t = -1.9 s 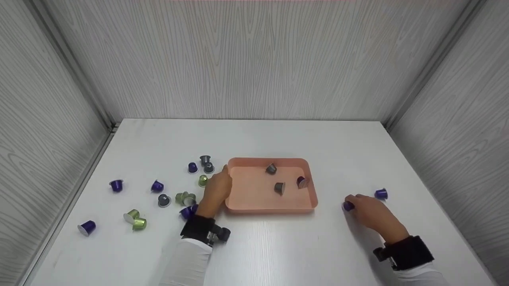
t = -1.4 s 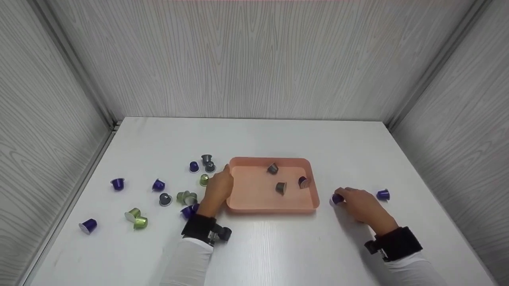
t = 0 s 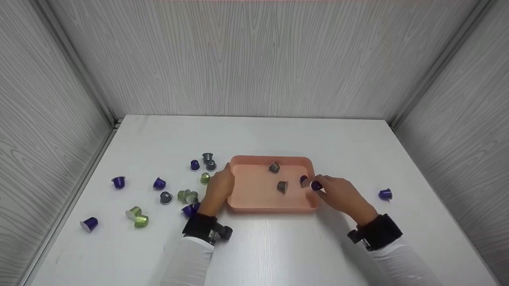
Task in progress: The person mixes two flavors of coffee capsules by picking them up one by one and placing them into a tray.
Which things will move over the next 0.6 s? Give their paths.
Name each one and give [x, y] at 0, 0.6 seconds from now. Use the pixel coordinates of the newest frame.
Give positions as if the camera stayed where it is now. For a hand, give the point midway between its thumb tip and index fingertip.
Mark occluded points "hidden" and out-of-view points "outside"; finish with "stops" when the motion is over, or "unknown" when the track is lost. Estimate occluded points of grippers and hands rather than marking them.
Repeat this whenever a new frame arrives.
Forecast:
purple coffee capsule: [316, 186] [305, 184]

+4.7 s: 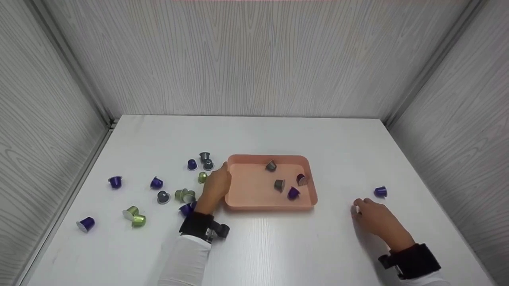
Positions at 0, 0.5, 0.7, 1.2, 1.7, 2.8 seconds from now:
purple coffee capsule: hidden hidden [347, 204] [339, 197] [329, 188] [300, 167]
right hand: [352, 206] [346, 203] [341, 202] [331, 196] [322, 185] [291, 164]

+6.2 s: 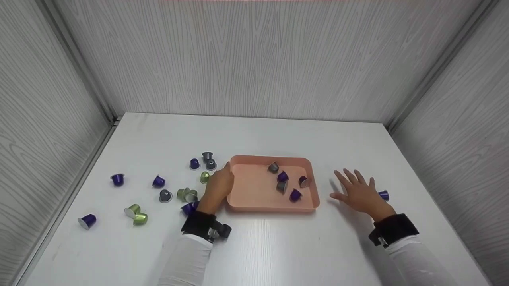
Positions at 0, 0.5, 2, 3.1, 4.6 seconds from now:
purple coffee capsule: [384, 195] hidden hidden [339, 178] [294, 167]
right hand: [330, 179] [346, 183] [367, 196] [333, 174] [288, 165]

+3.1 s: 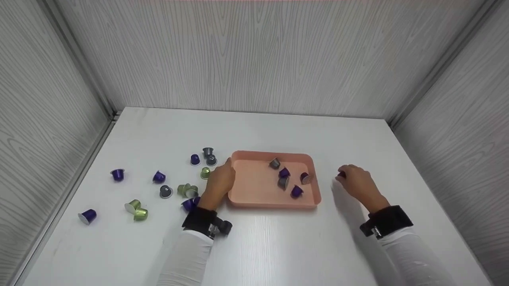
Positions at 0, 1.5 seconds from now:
purple coffee capsule: [341, 175] [296, 164]
right hand: [335, 171] [290, 162]

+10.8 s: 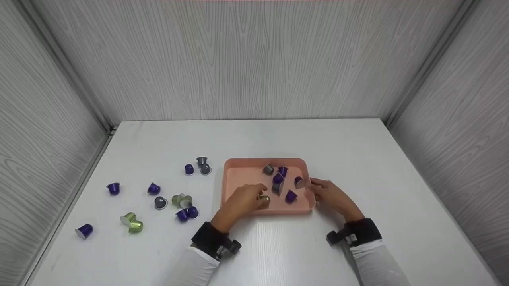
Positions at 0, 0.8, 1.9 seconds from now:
left hand: [264, 191] [249, 174] [229, 168]

